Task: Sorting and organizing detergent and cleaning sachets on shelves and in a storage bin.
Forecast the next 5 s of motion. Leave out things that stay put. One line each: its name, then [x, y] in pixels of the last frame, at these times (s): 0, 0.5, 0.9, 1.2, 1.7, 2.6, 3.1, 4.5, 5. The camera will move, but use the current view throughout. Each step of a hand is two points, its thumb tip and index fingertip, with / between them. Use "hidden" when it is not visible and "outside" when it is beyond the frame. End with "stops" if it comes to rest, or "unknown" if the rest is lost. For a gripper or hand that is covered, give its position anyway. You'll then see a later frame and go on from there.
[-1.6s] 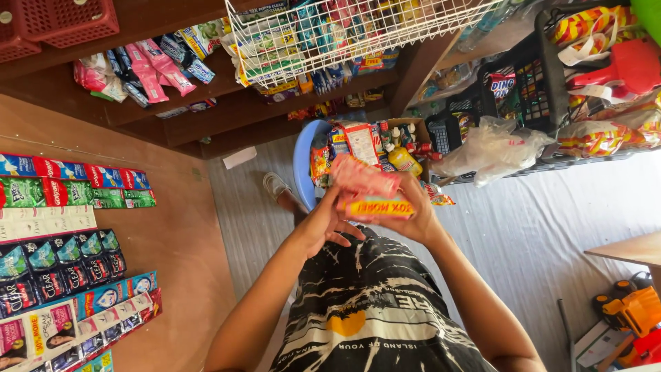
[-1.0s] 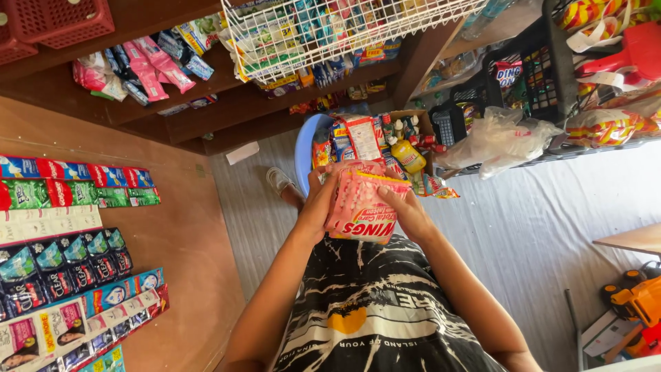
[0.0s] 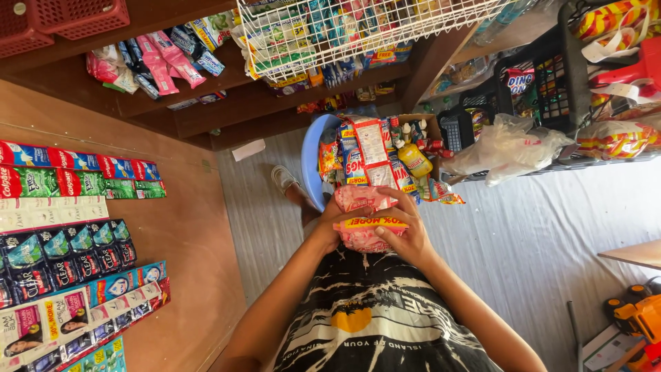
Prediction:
pink Wings detergent sachet strip: [369, 218] [375, 216] [367, 217] [376, 207] [331, 152] outside outside outside hidden
left hand: [366, 208]/[365, 190] [354, 203]/[360, 188] [371, 219]/[364, 179] [363, 183]/[363, 166] [355, 176]/[321, 150] outside outside [343, 109]/[344, 106] [379, 182]/[378, 177]
right hand: [374, 229]/[373, 215] [393, 185]/[382, 182] [389, 203]/[386, 168] [402, 195]/[384, 174] [367, 164]/[349, 156] [327, 57]/[328, 45] [307, 70]/[306, 65] [356, 141]/[350, 144] [405, 195]/[407, 185]

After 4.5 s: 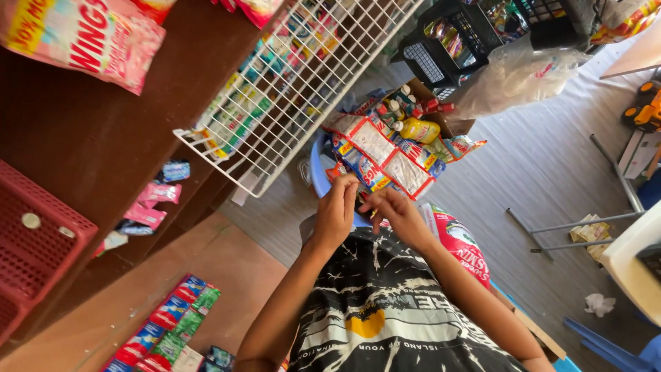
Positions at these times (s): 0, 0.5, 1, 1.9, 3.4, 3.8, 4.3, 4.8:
red Surf detergent sachet strip: [388, 157] [388, 157] [388, 157] [388, 157] [417, 179] [441, 196] [436, 193] [429, 199]
left hand: [354, 185]/[352, 180] [399, 201]/[395, 195] [413, 202]/[412, 205] [422, 203]/[412, 200] [440, 202]/[438, 196] [441, 218]/[439, 200] [497, 254]/[482, 235] [476, 252]/[455, 224]
right hand: [376, 201]/[371, 204] [436, 211]/[433, 200] [475, 215]/[465, 207] [468, 227]/[458, 221] [455, 228]/[447, 199] [480, 215]/[465, 213] [468, 185]/[450, 195] [458, 234]/[443, 224]

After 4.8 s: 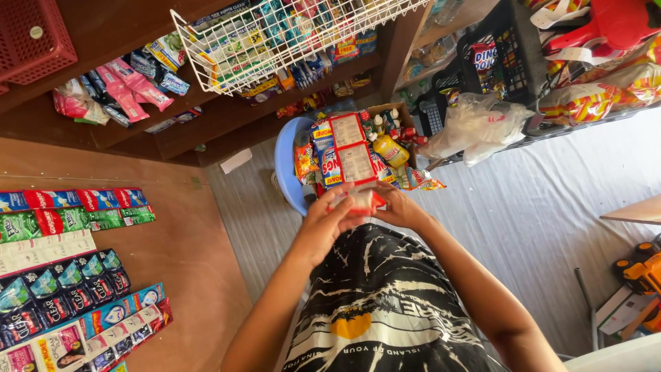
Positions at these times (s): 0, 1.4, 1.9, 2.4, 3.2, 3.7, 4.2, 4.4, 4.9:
red Surf detergent sachet strip: [357, 178] [363, 194] [366, 191] [370, 177] [360, 183] [355, 178] [341, 174] [345, 191] [363, 197]
left hand: [350, 203]/[351, 183] [342, 219]/[365, 185] [364, 224]/[371, 186] [358, 177]/[384, 161] [353, 202]/[360, 187] [351, 197]/[361, 183] [323, 167]/[334, 162] [314, 166]/[325, 159] [350, 193]/[358, 184]
right hand: [368, 216]/[358, 202] [377, 214]/[371, 215] [385, 198]/[374, 201] [372, 217]/[365, 205] [363, 194]/[360, 189] [360, 193]/[364, 175] [366, 224]/[368, 193] [373, 232]/[377, 216] [385, 213]/[386, 174]

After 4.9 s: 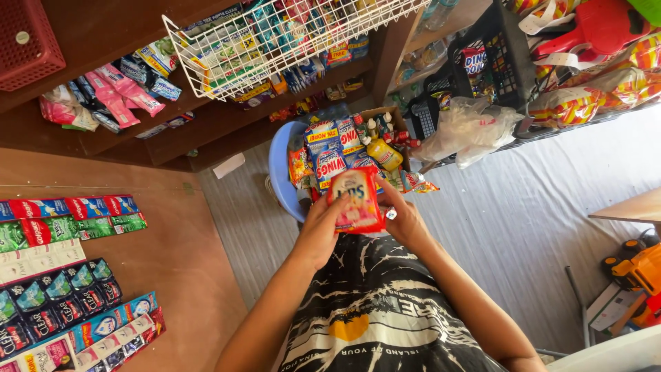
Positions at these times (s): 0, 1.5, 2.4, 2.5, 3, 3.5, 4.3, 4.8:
red Surf detergent sachet strip: [357, 200] [347, 190] [315, 182] [314, 186] [335, 210] [335, 208] [332, 205] [329, 199]
left hand: [343, 196]/[351, 187] [339, 190]/[349, 182] [299, 179]/[311, 169] [294, 174]/[309, 166] [320, 187]/[326, 182] [314, 181]/[318, 176] [303, 176]/[310, 171] [303, 171]/[309, 159]
right hand: [378, 216]/[379, 177] [358, 201]/[365, 168] [343, 233]/[340, 209] [343, 230]/[341, 215] [345, 218]/[349, 207] [348, 218]/[354, 208] [356, 230]/[358, 213] [361, 232]/[363, 222]

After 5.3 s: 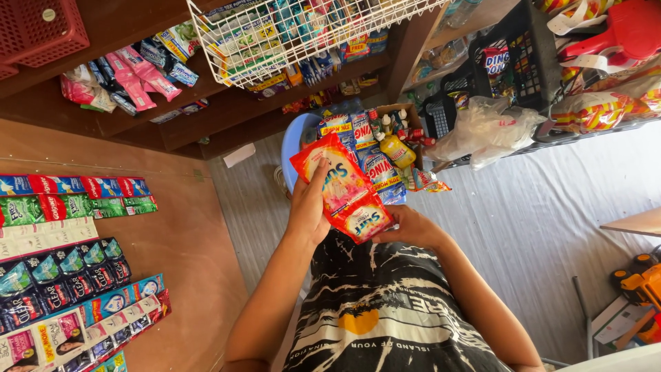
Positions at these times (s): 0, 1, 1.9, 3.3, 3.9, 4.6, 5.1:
red Surf detergent sachet strip: [342, 187] [365, 203] [368, 202] [353, 201] [343, 181] [332, 166] [354, 191]
left hand: [321, 160]/[325, 147] [358, 190]/[358, 176] [361, 202]/[361, 181] [334, 182]/[353, 181] [325, 168]/[321, 151] [333, 173]/[317, 146] [351, 195]/[337, 170]
right hand: [374, 242]/[366, 224] [385, 179]/[391, 167] [410, 161]/[404, 140] [358, 240]/[342, 225] [370, 236]/[356, 216] [360, 205]/[367, 191] [384, 198]/[389, 185]

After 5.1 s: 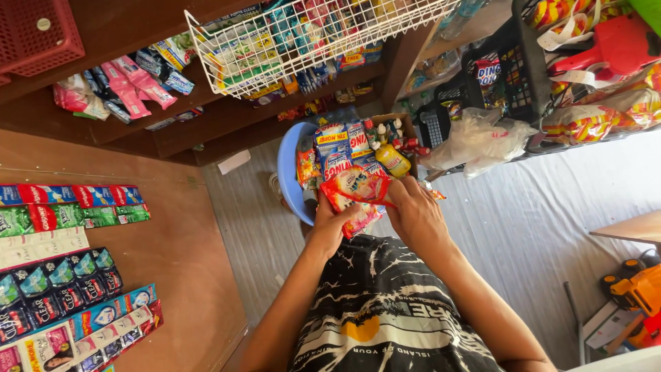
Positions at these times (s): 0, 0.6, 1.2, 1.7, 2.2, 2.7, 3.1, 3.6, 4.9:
red Surf detergent sachet strip: [357, 197] [345, 209] [354, 219] [355, 204] [357, 203] [353, 202] [352, 196] [361, 196] [359, 197]
left hand: [353, 201]/[339, 177] [328, 204]/[307, 188] [316, 190]/[316, 198] [333, 189]/[314, 169] [336, 195]/[343, 181] [331, 193]/[327, 174] [328, 194]/[349, 181] [338, 192]/[348, 177] [354, 202]/[344, 179]
right hand: [388, 205]/[393, 192] [374, 265]/[376, 198] [411, 264]/[419, 258] [367, 202]/[381, 204] [385, 225]/[387, 221] [387, 230]/[391, 226] [375, 211]/[382, 212] [376, 201]/[378, 197] [376, 198]/[380, 208]

